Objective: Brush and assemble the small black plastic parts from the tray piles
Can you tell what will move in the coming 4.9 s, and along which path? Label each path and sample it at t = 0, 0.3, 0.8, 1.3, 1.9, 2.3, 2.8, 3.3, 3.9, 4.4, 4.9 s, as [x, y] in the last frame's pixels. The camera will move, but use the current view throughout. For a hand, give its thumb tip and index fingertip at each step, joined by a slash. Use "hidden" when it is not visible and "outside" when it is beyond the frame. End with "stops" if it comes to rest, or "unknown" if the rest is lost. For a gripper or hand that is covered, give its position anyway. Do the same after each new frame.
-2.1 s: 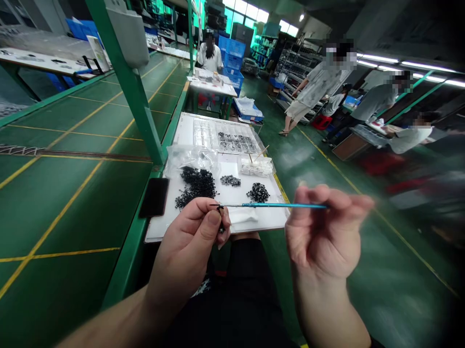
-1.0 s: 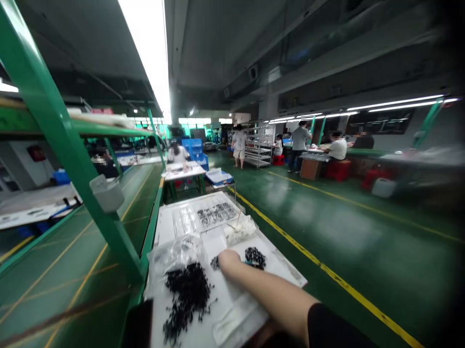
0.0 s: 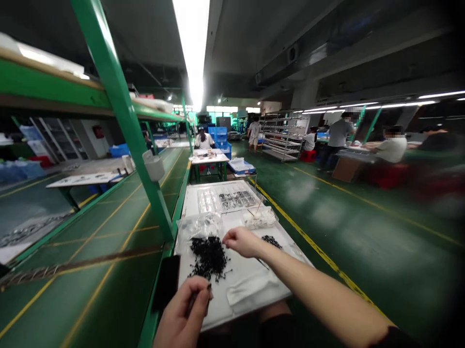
thin blue brush: [262, 263] [257, 299] hidden hidden hidden hidden hidden [321, 292] [346, 307] [346, 313] [353, 320]
small black plastic stem part: [209, 287] [220, 281] [228, 286] [227, 290] [231, 298] [265, 263] hidden hidden hidden hidden hidden
tiny gray plastic fitting: hidden [233, 276] [231, 282] [229, 292] hidden hidden hidden hidden hidden hidden hidden
left hand: [209, 283]/[211, 294] [213, 283]/[218, 290] [221, 295]/[226, 301] [220, 299]/[226, 307] [220, 304]/[228, 302] [210, 287]/[210, 285] [209, 295]/[211, 298] [225, 282]/[225, 286] [207, 264]/[215, 254] unknown
right hand: [226, 243]/[224, 245] [232, 274]/[231, 274] [227, 294]/[230, 285] [226, 297]/[229, 288] [234, 306]/[236, 304] [267, 262]/[270, 264] [270, 251]/[273, 246] [268, 282]/[271, 275] [290, 277]/[294, 271] [291, 279]/[293, 270] [292, 280]/[294, 268]

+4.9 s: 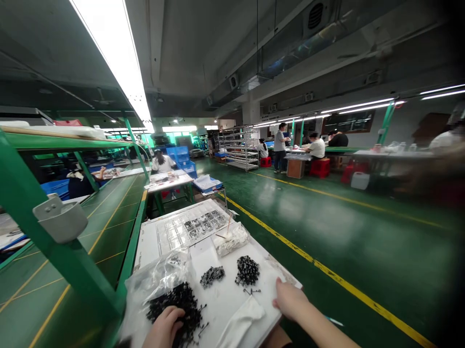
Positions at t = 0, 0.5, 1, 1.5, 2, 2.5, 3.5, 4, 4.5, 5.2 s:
handful of small black plastic parts: hidden [156, 313] [156, 323] [167, 310] [152, 329] [153, 323] [179, 338] [168, 340] [160, 335] [152, 326]
left hand: [179, 320]/[186, 317] [164, 300]/[164, 300] [157, 300]/[162, 302] [173, 297]/[171, 301] [144, 300]/[147, 306] [147, 298]/[153, 293] [186, 310]/[183, 310] [169, 312]/[173, 316] [160, 306]/[160, 309] [143, 308]/[149, 311]
right hand: [276, 302]/[274, 286] [277, 300]/[277, 286] [277, 297]/[279, 283] [275, 300]/[278, 289] [276, 297]/[279, 283] [276, 295]/[279, 281] [191, 320]/[193, 324] [209, 321]/[209, 323] [245, 315]/[248, 318] [250, 318]/[253, 320]

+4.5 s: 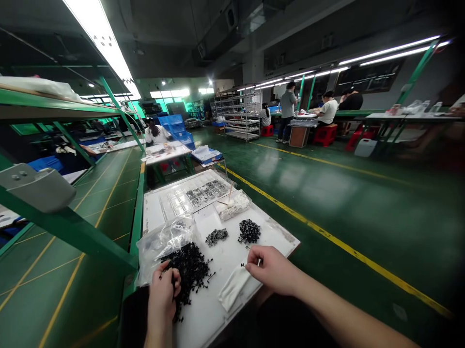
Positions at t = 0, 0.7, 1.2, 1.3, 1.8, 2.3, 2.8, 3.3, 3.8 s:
handful of small black plastic parts: [174, 281] [166, 275] [175, 261] [177, 258] [174, 265] [170, 273] [169, 274] [188, 305] hidden
small black plastic stem part: [243, 265] [248, 266] [248, 269] [249, 269] [249, 272] [250, 275] [251, 277] [235, 286] [236, 317]
left hand: [170, 261]/[171, 263] [155, 262]/[161, 265] [179, 249]/[181, 251] [185, 250]/[184, 251] [193, 250]/[191, 256] [163, 253]/[164, 263] [165, 254]/[167, 264] [184, 284]/[186, 283] [195, 294]/[190, 328]
right hand: [248, 267]/[251, 270] [253, 269]/[255, 271] [254, 273]/[256, 273] [254, 273]/[256, 274] [254, 276]/[255, 276] [256, 280]/[256, 280] [256, 280]/[256, 280] [243, 292]/[243, 292] [246, 327]/[244, 323]

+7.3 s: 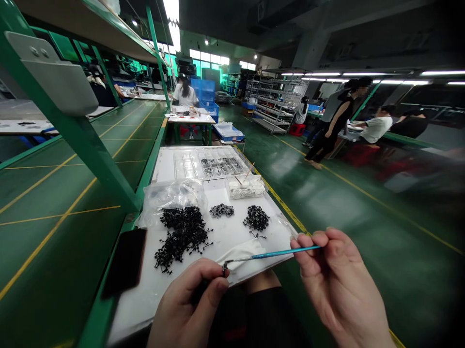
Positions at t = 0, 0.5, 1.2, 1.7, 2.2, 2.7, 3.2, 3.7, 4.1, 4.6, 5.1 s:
thin blue brush: [275, 253] hidden hidden hidden hidden hidden [255, 293] [267, 264] [259, 266] [284, 222] hidden
handful of small black plastic parts: [199, 291] [181, 298] [166, 308] hidden hidden hidden [184, 314] [196, 313] [202, 314] [195, 316] [170, 315]
small black plastic stem part: [225, 272] [207, 275] [195, 280] [207, 296] [209, 300] [213, 303] [212, 293] [225, 290] [228, 292] [225, 293] [198, 290]
tiny gray plastic fitting: hidden hidden hidden hidden [212, 299] [223, 297] hidden hidden hidden hidden hidden
left hand: [223, 276]/[223, 283] [205, 281]/[206, 286] [187, 286]/[193, 290] [196, 307]/[204, 315] [196, 318]/[212, 316] [196, 305]/[205, 309] [213, 293]/[212, 306] [227, 297]/[226, 300] [232, 296]/[232, 301] [224, 300]/[222, 303] [198, 294]/[196, 300]
right hand: [329, 239]/[329, 234] [234, 216]/[236, 219] [216, 217]/[221, 215] [214, 306]/[215, 299] [206, 314]/[204, 304] [214, 303]/[226, 308] [304, 260]/[295, 273] [356, 246]/[349, 253] [339, 245]/[337, 254] [366, 198]/[370, 214] [230, 214]/[235, 212]

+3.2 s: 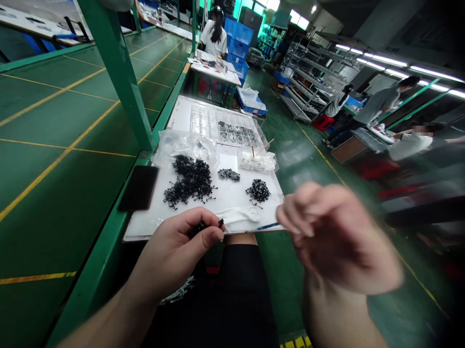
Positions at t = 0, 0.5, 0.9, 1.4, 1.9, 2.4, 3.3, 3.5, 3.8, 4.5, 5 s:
thin blue brush: [270, 225] [273, 217] [265, 218] [300, 189] hidden hidden hidden hidden hidden hidden hidden
handful of small black plastic parts: [196, 230] [206, 233] [211, 234] [205, 234] [183, 229] [183, 227] [200, 244] hidden hidden hidden hidden
small black plastic stem part: [221, 223] [232, 226] [235, 226] [231, 227] [206, 221] [207, 218] [227, 237] [227, 239] [229, 239] [260, 196] hidden
left hand: [223, 223]/[219, 233] [233, 230]/[231, 232] [238, 229]/[236, 234] [230, 231]/[227, 234] [208, 221]/[202, 228] [210, 218]/[203, 226] [224, 238]/[227, 249] [221, 243]/[229, 253] [222, 235]/[229, 241] [214, 219]/[215, 206] [221, 228]/[220, 238]
right hand: [331, 208]/[315, 217] [375, 215]/[357, 225] [356, 213]/[343, 224] [408, 179]/[398, 196] [235, 180]/[241, 180] [234, 179]/[240, 177] [223, 242]/[226, 238] [223, 248]/[225, 236] [234, 245]/[234, 244] [261, 195]/[262, 190] [244, 218]/[245, 219]

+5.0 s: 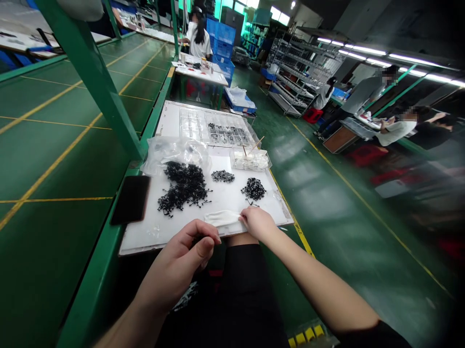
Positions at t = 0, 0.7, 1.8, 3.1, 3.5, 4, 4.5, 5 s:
thin blue brush: hidden hidden hidden [266, 212] [275, 193] hidden hidden hidden
small black plastic stem part: hidden [227, 236] hidden [229, 230] [212, 233] [214, 232] [217, 231] [220, 229]
left hand: [215, 233]/[215, 243] [221, 235]/[224, 250] [237, 237]/[238, 249] [228, 236]/[227, 234] [215, 237]/[215, 240] unknown
right hand: [241, 218]/[242, 220] [234, 234]/[228, 233] [238, 239]/[229, 234] [312, 191]/[314, 188] [264, 154]/[259, 151] [219, 183]/[223, 180] [221, 178]/[216, 181] [222, 229]/[221, 228]

